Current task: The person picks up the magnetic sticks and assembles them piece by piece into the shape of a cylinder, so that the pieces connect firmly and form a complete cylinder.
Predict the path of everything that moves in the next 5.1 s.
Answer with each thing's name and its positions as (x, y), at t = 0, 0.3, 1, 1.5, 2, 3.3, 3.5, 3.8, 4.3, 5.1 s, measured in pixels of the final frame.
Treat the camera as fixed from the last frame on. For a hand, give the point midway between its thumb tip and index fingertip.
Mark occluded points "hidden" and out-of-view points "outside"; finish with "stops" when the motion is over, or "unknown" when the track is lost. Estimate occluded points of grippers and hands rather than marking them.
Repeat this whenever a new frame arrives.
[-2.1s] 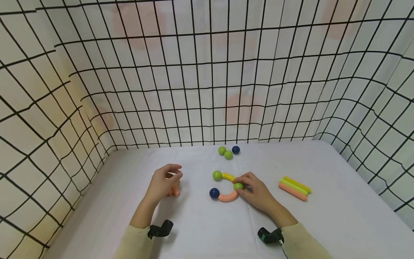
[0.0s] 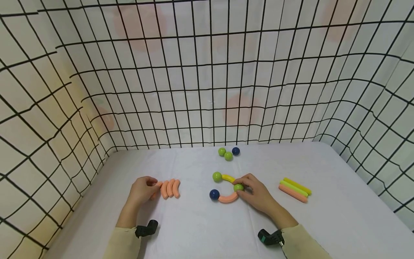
pink curved magnetic stick: (156, 190) (153, 188) (157, 176) (170, 176) (186, 181) (208, 181) (208, 181) (208, 182) (209, 184) (210, 185)
left hand: (162, 184) (161, 181) (165, 169) (176, 169) (192, 173) (212, 174) (212, 175) (212, 177) (213, 181) (213, 180)
right hand: (238, 187) (238, 187) (237, 187) (237, 186) (238, 187) (237, 187) (237, 187) (237, 187) (237, 187) (225, 175)

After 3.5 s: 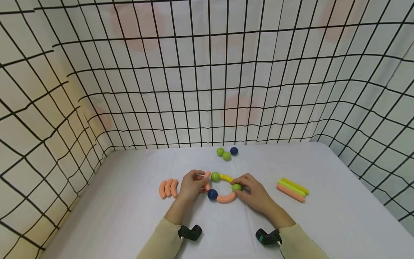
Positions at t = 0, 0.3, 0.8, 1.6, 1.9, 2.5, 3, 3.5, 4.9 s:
left hand: (210, 175) (211, 177) (211, 181) (212, 180) (212, 180) (212, 183) (213, 183) (217, 193) (214, 187)
right hand: (235, 187) (235, 187) (235, 187) (224, 175) (219, 174) (219, 174) (232, 179) (235, 186) (236, 187)

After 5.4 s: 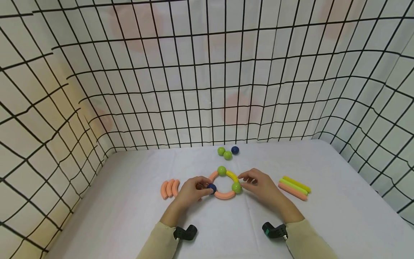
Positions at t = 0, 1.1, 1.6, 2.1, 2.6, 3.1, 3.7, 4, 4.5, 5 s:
yellow straight magnetic stick: (297, 183) (297, 183) (297, 183) (292, 181) (290, 179) (290, 178) (292, 169) (289, 168) (272, 165) (253, 164)
right hand: (242, 181) (293, 171) (293, 178) (293, 178) (294, 177) (294, 178) (294, 167) (290, 162) (274, 161) (255, 160)

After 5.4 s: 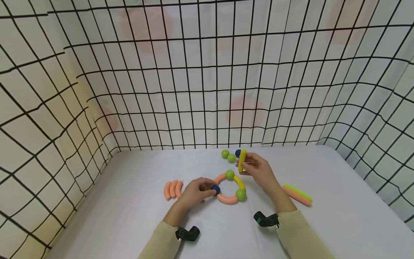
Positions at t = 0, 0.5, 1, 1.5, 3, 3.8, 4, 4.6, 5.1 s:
yellow straight magnetic stick: (242, 161) (232, 163) stops
right hand: (243, 160) (233, 162) (233, 163) (232, 164) (232, 168) stops

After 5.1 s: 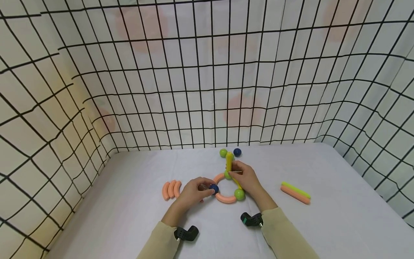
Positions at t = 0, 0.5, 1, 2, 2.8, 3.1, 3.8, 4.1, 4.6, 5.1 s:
light green straight magnetic stick: (296, 190) (296, 190) (296, 190) (294, 189) (293, 183) (294, 178) (278, 170) (263, 169) (238, 176) (218, 177)
right hand: (230, 168) (234, 165) (255, 161) (287, 181) (288, 179) (289, 170) (279, 160) (265, 162) (240, 169) (221, 170)

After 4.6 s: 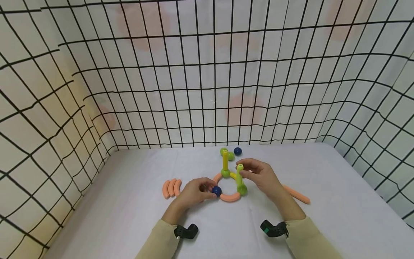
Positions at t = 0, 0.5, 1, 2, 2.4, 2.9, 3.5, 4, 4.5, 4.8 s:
light green straight magnetic stick: (239, 176) (220, 177) (216, 180) stops
right hand: (241, 168) (222, 170) (217, 173) (218, 183) (219, 184) (218, 183) (229, 176) (261, 174) (283, 179) (283, 183)

